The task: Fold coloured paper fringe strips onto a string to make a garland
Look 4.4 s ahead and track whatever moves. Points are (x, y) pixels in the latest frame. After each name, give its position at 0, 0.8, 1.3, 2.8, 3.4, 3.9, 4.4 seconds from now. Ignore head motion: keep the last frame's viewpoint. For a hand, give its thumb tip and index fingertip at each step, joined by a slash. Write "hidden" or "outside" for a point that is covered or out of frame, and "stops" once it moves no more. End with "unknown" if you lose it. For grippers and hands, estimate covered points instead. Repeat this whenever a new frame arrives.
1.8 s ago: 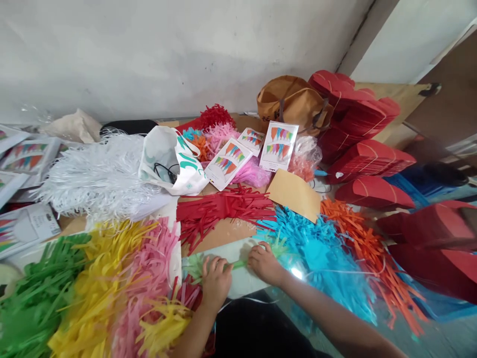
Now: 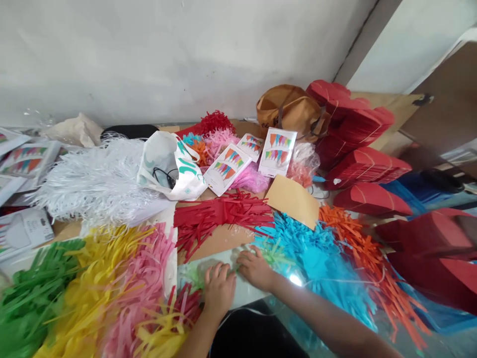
light green paper fringe strip: (236, 268) (235, 271) (234, 274) (250, 326) (223, 338) (218, 337) (213, 336)
left hand: (231, 277)/(234, 276) (222, 280)/(228, 277) (221, 280)/(227, 279) (215, 303)/(228, 299) (213, 320)/(217, 311) unknown
right hand: (238, 269)/(237, 273) (244, 269)/(244, 271) (246, 269)/(245, 273) (228, 313)/(230, 305) (214, 306)/(218, 307) (206, 238)/(208, 236) (218, 302)/(218, 299)

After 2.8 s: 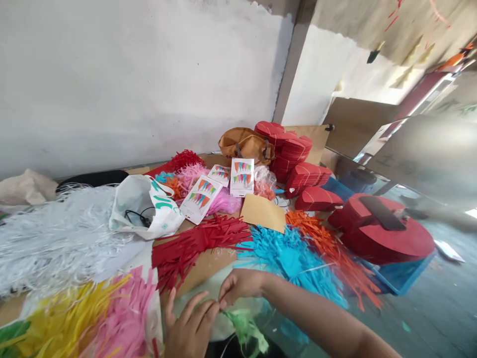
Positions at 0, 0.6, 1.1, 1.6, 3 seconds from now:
light green paper fringe strip: (240, 324) (218, 345) (213, 349) (209, 352) outside
thin white string: (227, 344) hidden hidden hidden (281, 309)
left hand: (207, 316)/(218, 309) (207, 333)/(210, 327) unknown
right hand: (218, 315)/(220, 315) (205, 314)/(210, 320) (191, 270)/(192, 269) (209, 316)/(209, 317) (227, 351)/(236, 356)

